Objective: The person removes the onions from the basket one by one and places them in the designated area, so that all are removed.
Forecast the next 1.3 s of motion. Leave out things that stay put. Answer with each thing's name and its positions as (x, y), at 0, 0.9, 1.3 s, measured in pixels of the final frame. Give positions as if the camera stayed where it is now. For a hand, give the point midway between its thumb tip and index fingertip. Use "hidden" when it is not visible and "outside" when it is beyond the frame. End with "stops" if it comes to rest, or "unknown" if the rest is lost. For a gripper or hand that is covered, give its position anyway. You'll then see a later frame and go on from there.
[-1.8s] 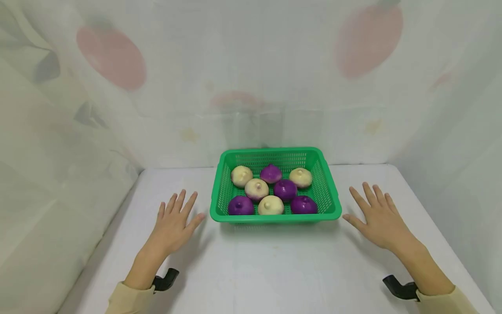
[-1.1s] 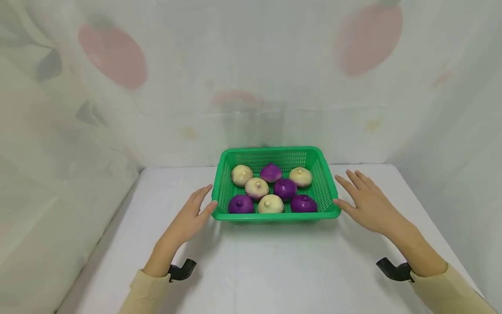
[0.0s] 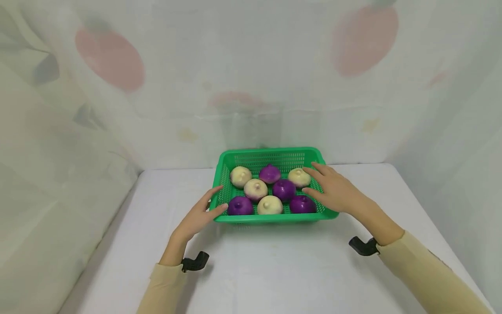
right hand: (299, 180) (278, 179) (273, 184)

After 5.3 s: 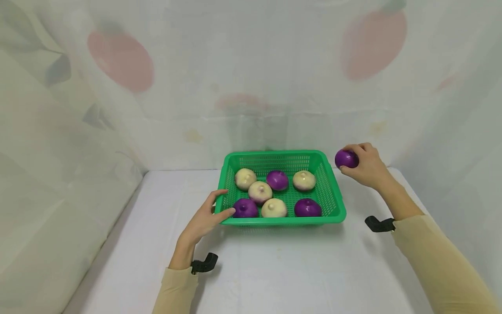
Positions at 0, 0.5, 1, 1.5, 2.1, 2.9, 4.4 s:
purple onion: (347, 160) (347, 171) (342, 178) stops
right hand: (340, 159) (341, 170) (335, 176) (337, 175) (343, 166) (330, 160) (294, 179)

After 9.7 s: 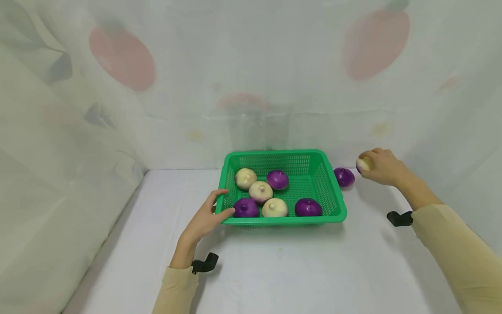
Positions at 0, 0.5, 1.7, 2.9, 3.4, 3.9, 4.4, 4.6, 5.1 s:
white onion: (366, 165) (364, 170) (367, 178) stops
right hand: (356, 165) (354, 168) (360, 163) (335, 160) (315, 170) (297, 181) (286, 194) (282, 196) (272, 203)

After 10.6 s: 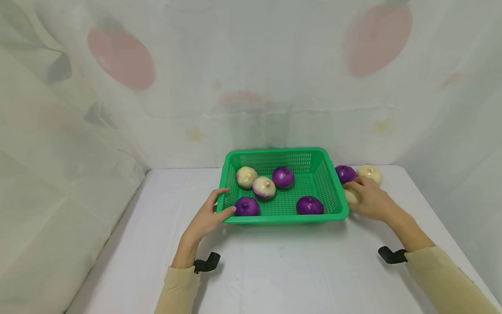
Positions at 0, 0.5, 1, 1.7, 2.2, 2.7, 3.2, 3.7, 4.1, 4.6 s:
right hand: (341, 198) (340, 197) (342, 195) (343, 180) (332, 178) (317, 185) (307, 194) (301, 202) (298, 206) (293, 206)

